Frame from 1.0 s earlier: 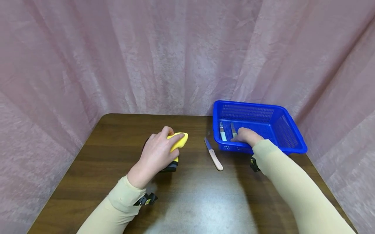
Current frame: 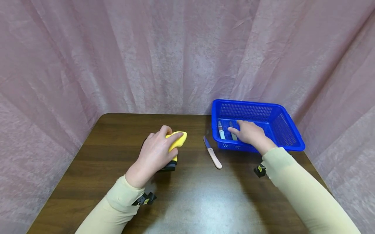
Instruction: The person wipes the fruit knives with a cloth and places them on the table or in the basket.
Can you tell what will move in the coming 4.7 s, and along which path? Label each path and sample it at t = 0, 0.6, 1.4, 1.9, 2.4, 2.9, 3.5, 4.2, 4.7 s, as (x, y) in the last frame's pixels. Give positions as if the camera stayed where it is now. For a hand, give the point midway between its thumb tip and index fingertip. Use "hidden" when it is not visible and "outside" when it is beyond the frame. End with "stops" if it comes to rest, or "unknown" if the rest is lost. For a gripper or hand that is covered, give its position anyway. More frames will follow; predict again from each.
yellow and dark gray cloth: (173, 148) (173, 148) (173, 151) (174, 152) (175, 152) (178, 152) stops
left hand: (176, 140) (176, 141) (176, 143) (177, 145) (178, 145) (182, 145) stops
right hand: (232, 124) (226, 129) (220, 144) (213, 153) (213, 157) (210, 155) (210, 157) (211, 158) (212, 159)

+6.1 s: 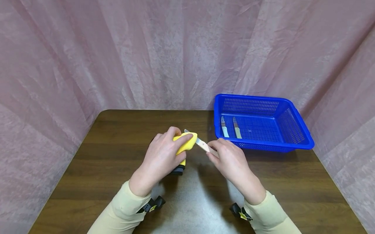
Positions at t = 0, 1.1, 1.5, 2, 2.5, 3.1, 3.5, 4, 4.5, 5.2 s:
yellow and dark gray cloth: (182, 150) (184, 154) (180, 151) (176, 149) (172, 147) (169, 144) (177, 144) (185, 147) (184, 148) (177, 144)
left hand: (186, 143) (190, 148) (185, 145) (181, 142) (176, 139) (173, 137) (182, 137) (190, 141) (190, 141) (182, 137)

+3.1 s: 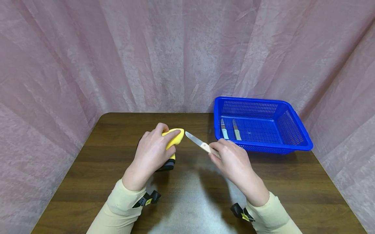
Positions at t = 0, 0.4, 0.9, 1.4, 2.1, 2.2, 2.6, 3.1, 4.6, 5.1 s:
yellow and dark gray cloth: (170, 146) (178, 145) (185, 148) (185, 149) (178, 145) (177, 145) (175, 144) (173, 143) stops
left hand: (174, 138) (182, 138) (190, 142) (190, 142) (182, 138) (182, 138) (179, 136) (177, 136) (174, 134) (174, 134)

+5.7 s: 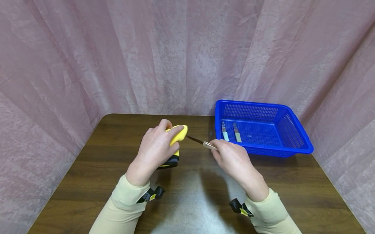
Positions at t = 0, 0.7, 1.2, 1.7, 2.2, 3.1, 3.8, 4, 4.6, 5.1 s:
yellow and dark gray cloth: (174, 143) (177, 144) (184, 146) (188, 150) (188, 150) (180, 145) (177, 143) (176, 143) (178, 144) (187, 149)
left hand: (177, 134) (181, 136) (187, 139) (194, 144) (193, 144) (184, 138) (180, 135) (180, 135) (182, 137) (193, 144)

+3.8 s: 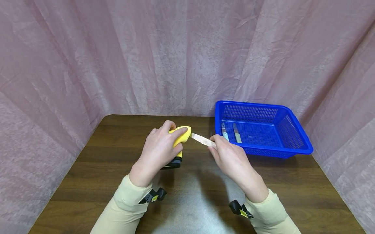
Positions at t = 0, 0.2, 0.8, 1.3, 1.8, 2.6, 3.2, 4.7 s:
yellow and dark gray cloth: (177, 144) (176, 144) (178, 145) (187, 150) (187, 152) (179, 146) (175, 144) (175, 142)
fruit knife with pale pink handle: (208, 142) (207, 143) (204, 143) (204, 146) (205, 147) (205, 145) (205, 144) (222, 135)
left hand: (181, 136) (180, 136) (183, 137) (193, 144) (194, 146) (185, 140) (180, 137) (179, 135)
right hand: (207, 145) (206, 145) (204, 146) (203, 147) (203, 148) (204, 147) (204, 147) (222, 138)

